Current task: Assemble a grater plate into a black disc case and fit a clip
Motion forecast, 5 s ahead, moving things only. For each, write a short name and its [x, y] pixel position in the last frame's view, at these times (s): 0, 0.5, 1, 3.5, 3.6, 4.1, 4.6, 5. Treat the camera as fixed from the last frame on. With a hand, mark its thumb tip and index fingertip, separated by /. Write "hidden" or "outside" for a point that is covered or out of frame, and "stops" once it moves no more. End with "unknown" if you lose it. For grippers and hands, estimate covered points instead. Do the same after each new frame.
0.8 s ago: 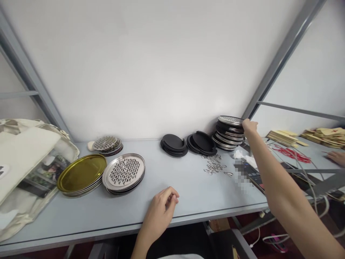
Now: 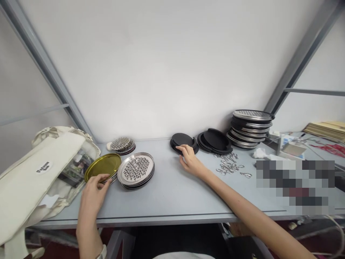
gold metal plate: [103, 167] [104, 167] [103, 156] [182, 184] stops
perforated silver grater disc: [122, 143] [122, 143] [122, 143] [141, 129] [166, 143] [189, 187] [187, 182] [184, 182]
left hand: [111, 179]/[109, 177] [112, 176]/[111, 178] [96, 163]/[94, 160] [142, 134]/[143, 135] [155, 146]/[156, 147] [173, 187]/[172, 179] [166, 192]/[168, 183] [169, 195]/[168, 181]
right hand: [182, 156]/[175, 147] [183, 155]/[178, 149] [184, 153]/[179, 151] [189, 145]/[185, 149] [194, 144]/[186, 149] [199, 170]/[199, 171] [195, 177]/[192, 172] [191, 182]/[188, 174]

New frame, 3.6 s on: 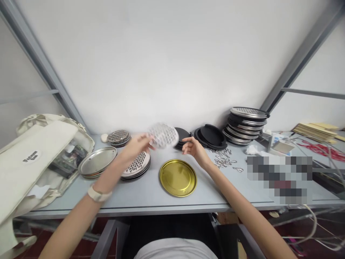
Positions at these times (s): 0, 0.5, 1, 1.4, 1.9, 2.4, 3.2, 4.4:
perforated silver grater disc: [163, 136] [184, 180] [182, 175] [179, 175] [179, 175] [175, 178] stops
left hand: [153, 138]/[153, 140] [169, 179]/[168, 171] [161, 184]/[164, 175] [165, 187]/[164, 174] [167, 193]/[165, 185] [167, 193]/[166, 184] [167, 192]/[169, 183] [167, 190]/[170, 180]
right hand: [191, 139]/[182, 144] [195, 164]/[194, 165] [190, 171]/[188, 166] [186, 175]/[184, 167] [188, 174]/[187, 168] [186, 179]/[181, 175] [185, 181]/[178, 172] [181, 188]/[172, 177]

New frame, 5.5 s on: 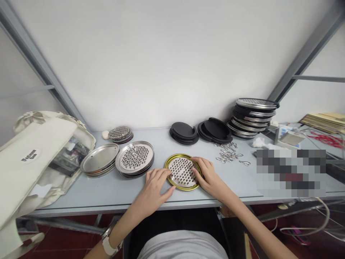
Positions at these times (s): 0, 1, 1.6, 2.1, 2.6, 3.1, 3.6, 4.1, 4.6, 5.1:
left hand: [172, 187]/[174, 174] [182, 205]/[188, 198] [173, 194]/[176, 197] [188, 201]/[186, 165] [196, 199]/[190, 161] [195, 199]/[191, 162] [194, 198]/[192, 165] [192, 197]/[188, 161] [176, 192]/[179, 195] [169, 187]/[175, 189]
right hand: [194, 169]/[190, 162] [195, 168]/[189, 159] [195, 166]/[191, 163] [193, 169]/[186, 167] [197, 168]/[191, 157] [196, 169]/[191, 158] [197, 169]/[190, 159] [198, 169]/[191, 169] [194, 171]/[189, 169] [192, 176]/[189, 176]

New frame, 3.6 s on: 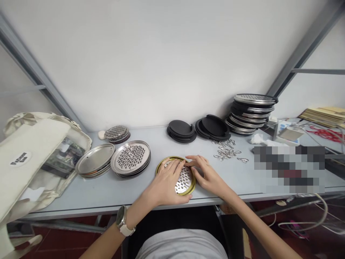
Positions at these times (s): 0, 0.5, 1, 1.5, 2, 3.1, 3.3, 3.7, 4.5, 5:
gold metal plate: [176, 176] [175, 175] [177, 172] [178, 172] [181, 169] stops
perforated silver grater disc: [177, 176] [176, 175] [176, 172] [178, 172] [180, 168] stops
left hand: [190, 197]/[188, 164] [189, 196]/[185, 160] [173, 192]/[175, 194] [165, 187]/[171, 189] [162, 183]/[171, 178] [161, 182]/[171, 177] [160, 181]/[169, 176] [174, 184]/[177, 177] [179, 183]/[178, 169] [186, 183]/[181, 159]
right hand: [193, 168]/[186, 158] [194, 168]/[188, 168] [190, 170]/[185, 168] [188, 175]/[186, 175] [189, 174]/[189, 176] [190, 172]/[189, 175] [191, 171]/[190, 174] [192, 169]/[189, 172] [196, 165]/[193, 162] [196, 164]/[193, 162]

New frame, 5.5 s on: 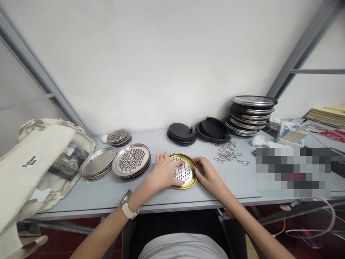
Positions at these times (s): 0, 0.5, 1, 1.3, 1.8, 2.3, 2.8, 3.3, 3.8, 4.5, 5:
left hand: [184, 183]/[184, 162] [188, 185]/[184, 164] [190, 184]/[186, 164] [190, 183]/[187, 164] [191, 184]/[183, 160] [177, 191]/[167, 165] [176, 192]/[167, 179] [177, 192]/[167, 179] [176, 191]/[173, 177] [176, 188]/[174, 177] [176, 186]/[169, 174]
right hand: [195, 167]/[193, 163] [195, 167]/[192, 162] [197, 167]/[189, 160] [197, 167]/[189, 160] [197, 167]/[191, 158] [173, 184]/[180, 153] [174, 183]/[178, 154] [174, 183]/[176, 158] [173, 183]/[177, 158] [172, 179]/[177, 155] [172, 179]/[177, 154]

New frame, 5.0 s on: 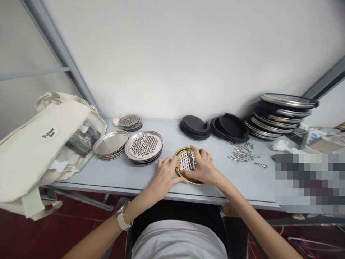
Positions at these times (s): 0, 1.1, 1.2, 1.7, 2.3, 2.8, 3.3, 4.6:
left hand: [188, 177]/[182, 165] [189, 177]/[181, 166] [189, 177]/[181, 166] [189, 178]/[181, 165] [189, 181]/[183, 164] [189, 179]/[184, 170] [189, 178]/[186, 170] [190, 182]/[184, 173]
right hand: [183, 170]/[190, 146] [184, 171]/[190, 145] [184, 172]/[189, 146] [184, 172]/[190, 147] [184, 172]/[190, 146] [184, 173]/[190, 148] [191, 158]/[193, 147] [194, 169]/[186, 163]

